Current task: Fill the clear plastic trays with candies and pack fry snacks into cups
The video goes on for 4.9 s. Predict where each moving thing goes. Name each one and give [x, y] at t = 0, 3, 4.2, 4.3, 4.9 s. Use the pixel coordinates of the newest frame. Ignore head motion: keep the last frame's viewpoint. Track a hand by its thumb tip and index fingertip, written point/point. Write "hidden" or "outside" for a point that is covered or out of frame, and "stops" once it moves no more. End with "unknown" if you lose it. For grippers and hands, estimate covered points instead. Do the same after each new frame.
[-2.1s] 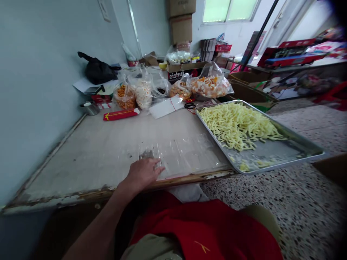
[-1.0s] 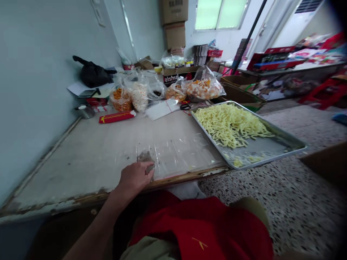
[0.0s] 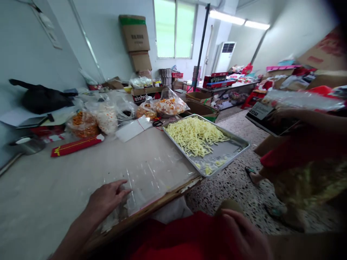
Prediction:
handful of pizza-shaped candies: hidden [149, 102] [150, 171] [151, 168] [158, 170]
left hand: [129, 185]/[126, 181] [151, 100]/[151, 99] [149, 166]/[151, 162] [151, 165]/[151, 160] [165, 167]/[160, 163]
right hand: [227, 214]/[221, 212] [199, 142]/[198, 140] [178, 154]/[178, 157] [177, 158]/[177, 160] [163, 165]/[163, 167]

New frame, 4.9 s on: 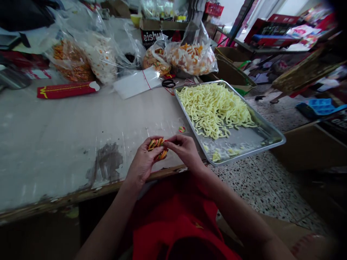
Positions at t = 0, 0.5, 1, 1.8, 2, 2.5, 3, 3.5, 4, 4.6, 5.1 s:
handful of pizza-shaped candies: [158, 148] [134, 151] [136, 152] [107, 162] [106, 161] [106, 164] [71, 165] [74, 164] [64, 166] [52, 185] [31, 186]
round pizza-shaped candy: hidden hidden hidden hidden hidden [114, 141] [110, 148] hidden hidden [112, 146] [112, 146]
round pizza-shaped candy: hidden hidden hidden hidden hidden hidden hidden hidden hidden [72, 169] [81, 153]
left hand: [167, 147]/[162, 139] [140, 143]/[140, 144] [142, 147]/[140, 144] [107, 155]/[115, 147] [103, 156]/[114, 142] [108, 153]/[115, 151] [68, 154]/[80, 148] [72, 153]/[85, 145] [70, 150]/[77, 153] [69, 171]/[75, 170] [34, 168]/[46, 164]
right hand: [165, 143]/[165, 145] [160, 131]/[160, 131] [161, 131]/[162, 131] [140, 140]/[137, 143] [142, 143]/[136, 146] [107, 137]/[109, 141] [110, 150]/[108, 151] [88, 146]/[84, 145] [76, 148]/[78, 150] [59, 167]/[70, 171] [87, 156]/[85, 158]

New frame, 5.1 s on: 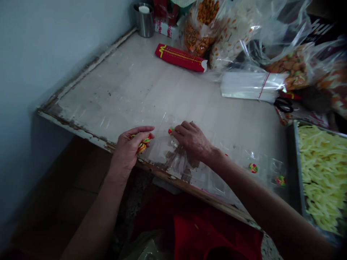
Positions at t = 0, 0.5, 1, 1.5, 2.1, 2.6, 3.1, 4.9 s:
handful of pizza-shaped candies: [142, 143] [147, 136] [148, 143] [130, 138] [150, 135] [202, 101] [214, 105] [222, 105]
round pizza-shaped candy: [171, 131] [172, 130] [171, 130] [170, 129] [178, 125] [218, 112] [228, 113] [234, 112]
round pizza-shaped candy: hidden hidden [155, 134] [146, 120] stops
black scissors: [283, 105] [283, 105] [283, 105] [283, 105] [283, 105] [283, 105] [283, 105] [318, 102]
left hand: [152, 131]/[154, 128] [156, 134]/[147, 121] [162, 137]/[157, 135] [136, 133]/[132, 128] [162, 125]/[156, 123] [213, 110]/[210, 109] [222, 111]/[218, 110] [231, 113]/[224, 113]
right hand: [177, 138]/[172, 138] [176, 129]/[174, 130] [159, 130]/[158, 130] [147, 117]/[145, 117] [175, 125]/[175, 125] [218, 113]/[213, 114] [227, 116]/[223, 116] [287, 114]/[290, 109]

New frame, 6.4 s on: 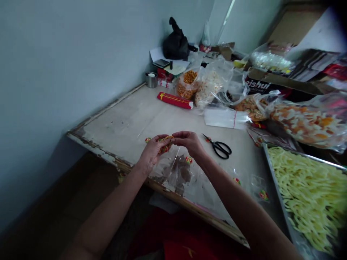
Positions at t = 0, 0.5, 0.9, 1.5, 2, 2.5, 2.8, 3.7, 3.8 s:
handful of pizza-shaped candies: [164, 145] [150, 143] [109, 138] [131, 143] [139, 148] [111, 148] [110, 144] [96, 136] [97, 135]
round pizza-shaped candy: hidden [160, 145] [157, 131] [169, 148] [169, 149] stops
left hand: [172, 138]/[168, 135] [159, 142]/[156, 137] [119, 132]/[113, 130] [140, 138]/[136, 136] [147, 143]/[143, 140] [113, 139]/[113, 136] [113, 136]/[113, 136] [96, 135]/[90, 127] [99, 134]/[91, 126]
right hand: [172, 139]/[173, 136] [159, 142]/[158, 142] [159, 129]/[157, 130] [171, 152]/[167, 153] [149, 140]/[149, 141] [132, 130]/[131, 129] [121, 129]/[124, 133] [103, 122]/[109, 125] [98, 127]/[103, 127]

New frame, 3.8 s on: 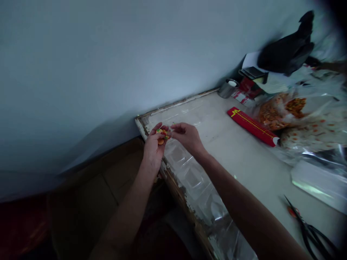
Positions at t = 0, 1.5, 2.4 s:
handful of pizza-shaped candies: [163, 136] [176, 131] [185, 118]
round pizza-shaped candy: hidden [199, 111] [199, 97]
left hand: [166, 136]/[162, 125] [182, 125]/[181, 121] [193, 115]/[188, 113]
right hand: [169, 129]/[171, 130] [198, 109]/[197, 110] [191, 111]/[191, 113]

